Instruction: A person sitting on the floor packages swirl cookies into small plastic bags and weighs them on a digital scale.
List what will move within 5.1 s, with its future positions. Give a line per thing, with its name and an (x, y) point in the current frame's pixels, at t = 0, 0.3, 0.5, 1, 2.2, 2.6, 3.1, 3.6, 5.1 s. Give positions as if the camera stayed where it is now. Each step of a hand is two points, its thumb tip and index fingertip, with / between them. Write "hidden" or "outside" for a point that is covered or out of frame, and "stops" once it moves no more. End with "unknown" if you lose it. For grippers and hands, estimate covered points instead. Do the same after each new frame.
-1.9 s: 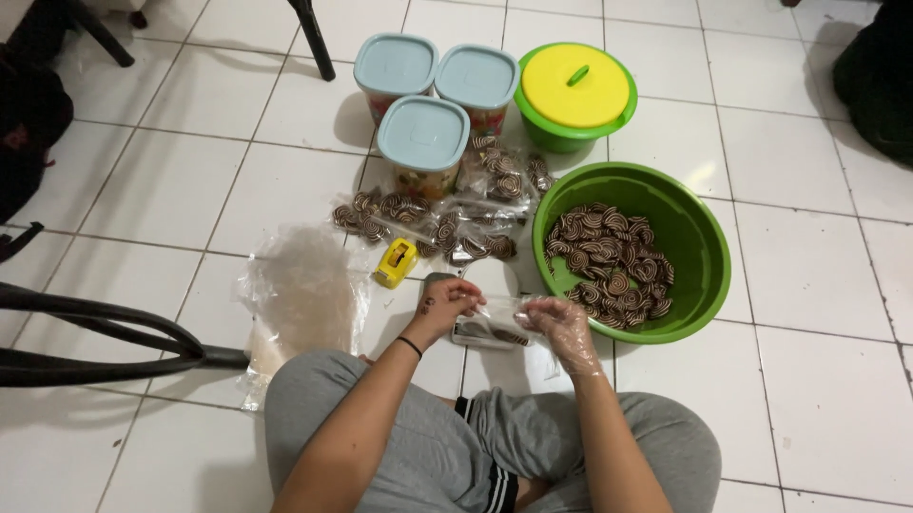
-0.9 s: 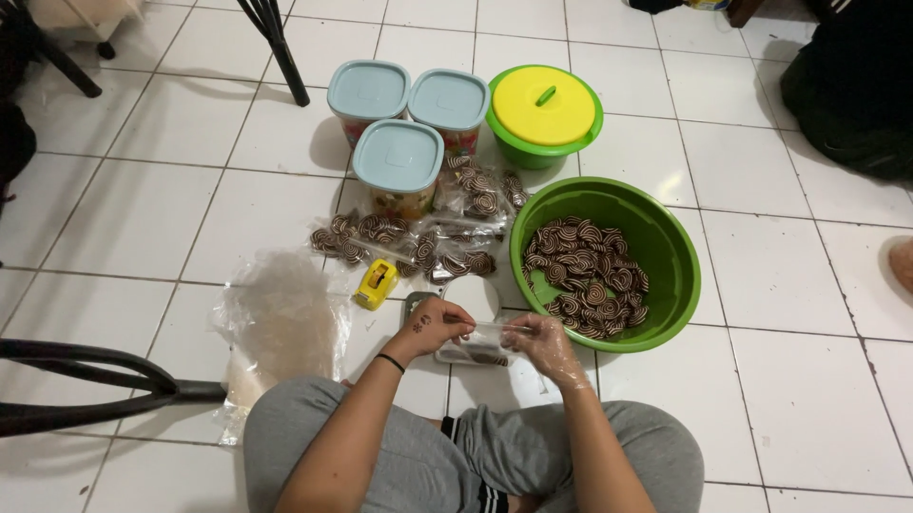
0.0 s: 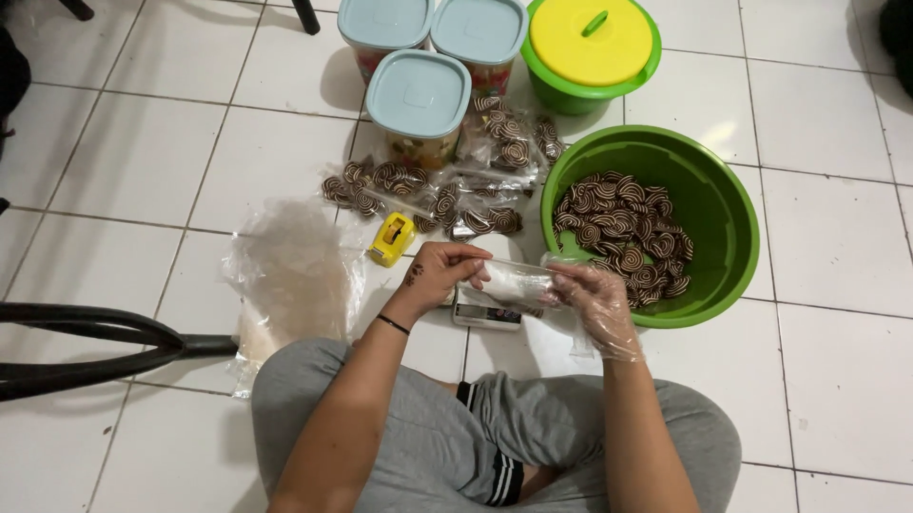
small clear bag of swirl cookies: (514, 285) (511, 288) (512, 283) (508, 294) (509, 288) (502, 306) (512, 310) (510, 318) (502, 307)
left hand: (481, 266)/(489, 257) (472, 263)/(486, 255) (473, 266)/(485, 259) (482, 288)/(487, 271) (480, 271)/(483, 262) (489, 295)/(493, 287) (489, 288)/(494, 285) (479, 296)/(490, 289) (480, 278)/(487, 267)
right hand: (556, 279)/(552, 265) (568, 289)/(560, 276) (556, 290)/(554, 275) (539, 295)/(540, 279) (545, 287)/(549, 271) (526, 297)/(526, 289) (538, 299)/(533, 295) (554, 309)/(543, 298) (538, 301)/(539, 279)

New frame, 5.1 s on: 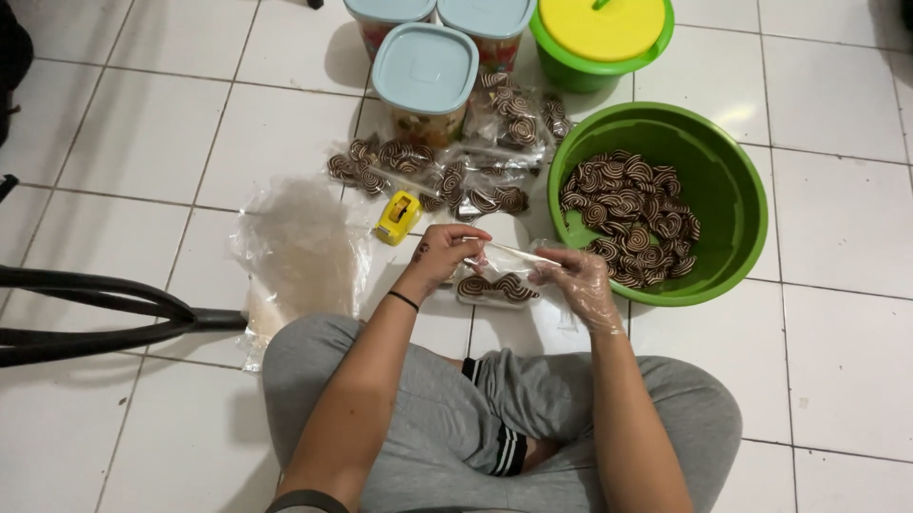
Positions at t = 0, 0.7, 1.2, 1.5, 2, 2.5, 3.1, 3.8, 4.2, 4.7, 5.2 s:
small clear bag of swirl cookies: (501, 274) (505, 271) (505, 288) (506, 286) (509, 276) (497, 295) (441, 297) (383, 272) stops
left hand: (480, 245)/(486, 235) (476, 254)/(489, 241) (493, 280)/(499, 276) (488, 260)/(496, 256) (486, 262)/(497, 249) (491, 280)/(496, 272) (384, 224)/(384, 222) (382, 226)/(385, 239) (367, 220)/(372, 230) (364, 223)/(364, 229) (367, 231)/(363, 235)
right hand: (536, 267)/(538, 246) (539, 271)/(539, 255) (525, 283)/(523, 274) (534, 268)/(533, 260) (537, 274)/(539, 259) (514, 293)/(512, 286) (461, 294)/(456, 279) (384, 248)/(385, 244) (391, 245)/(392, 237) (393, 249)/(387, 243) (391, 243)/(382, 239)

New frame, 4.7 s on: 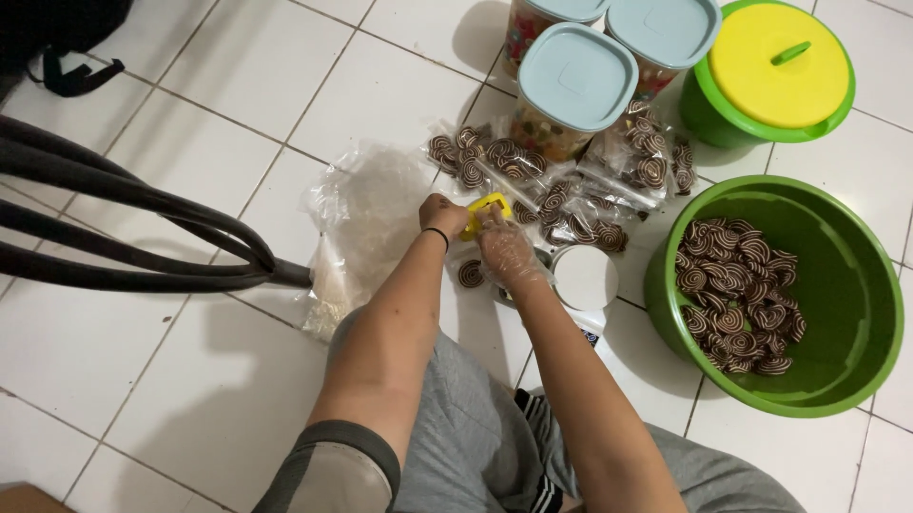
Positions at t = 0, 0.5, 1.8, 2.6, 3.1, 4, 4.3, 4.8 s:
small clear bag of swirl cookies: (475, 272) (475, 270) (598, 332) (616, 314) (617, 303) (623, 311) (625, 315) (626, 321)
left hand: (456, 210)/(453, 215) (454, 218)/(447, 219) (591, 310)/(605, 284) (613, 295)/(623, 271) (614, 298)/(608, 263) (615, 305)/(620, 296) (615, 302)/(618, 299) (622, 306)/(613, 311)
right hand: (486, 249)/(479, 239) (489, 244)/(478, 236) (623, 334)/(620, 320) (626, 310)/(625, 299) (636, 308)/(637, 295) (640, 312)/(641, 298) stops

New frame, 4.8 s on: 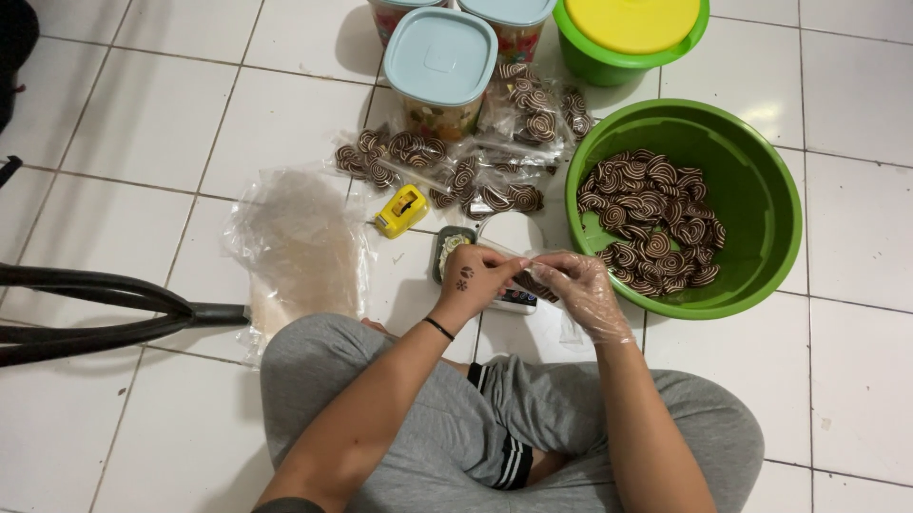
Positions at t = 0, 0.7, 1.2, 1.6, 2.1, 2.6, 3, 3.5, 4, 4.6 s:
small clear bag of swirl cookies: (526, 279) (518, 288) (516, 275) (512, 285) (514, 302) (515, 287) (512, 298) (512, 301) (515, 298) (517, 281)
left hand: (519, 266)/(514, 273) (512, 270)/(513, 268) (503, 252)/(507, 257) (509, 269)/(515, 271) (509, 277)/(516, 281) (507, 262)/(511, 266) (509, 271)/(514, 275) (510, 277)/(515, 283) (506, 264)/(512, 272) (502, 249)/(510, 254)
right hand: (535, 272)/(533, 260) (544, 281)/(544, 272) (538, 269)/(559, 266) (524, 277)/(526, 270) (520, 291)/(518, 291) (531, 276)/(532, 263) (520, 286)/(520, 289) (522, 306)/(526, 291) (536, 284)/(533, 284) (542, 269)/(548, 263)

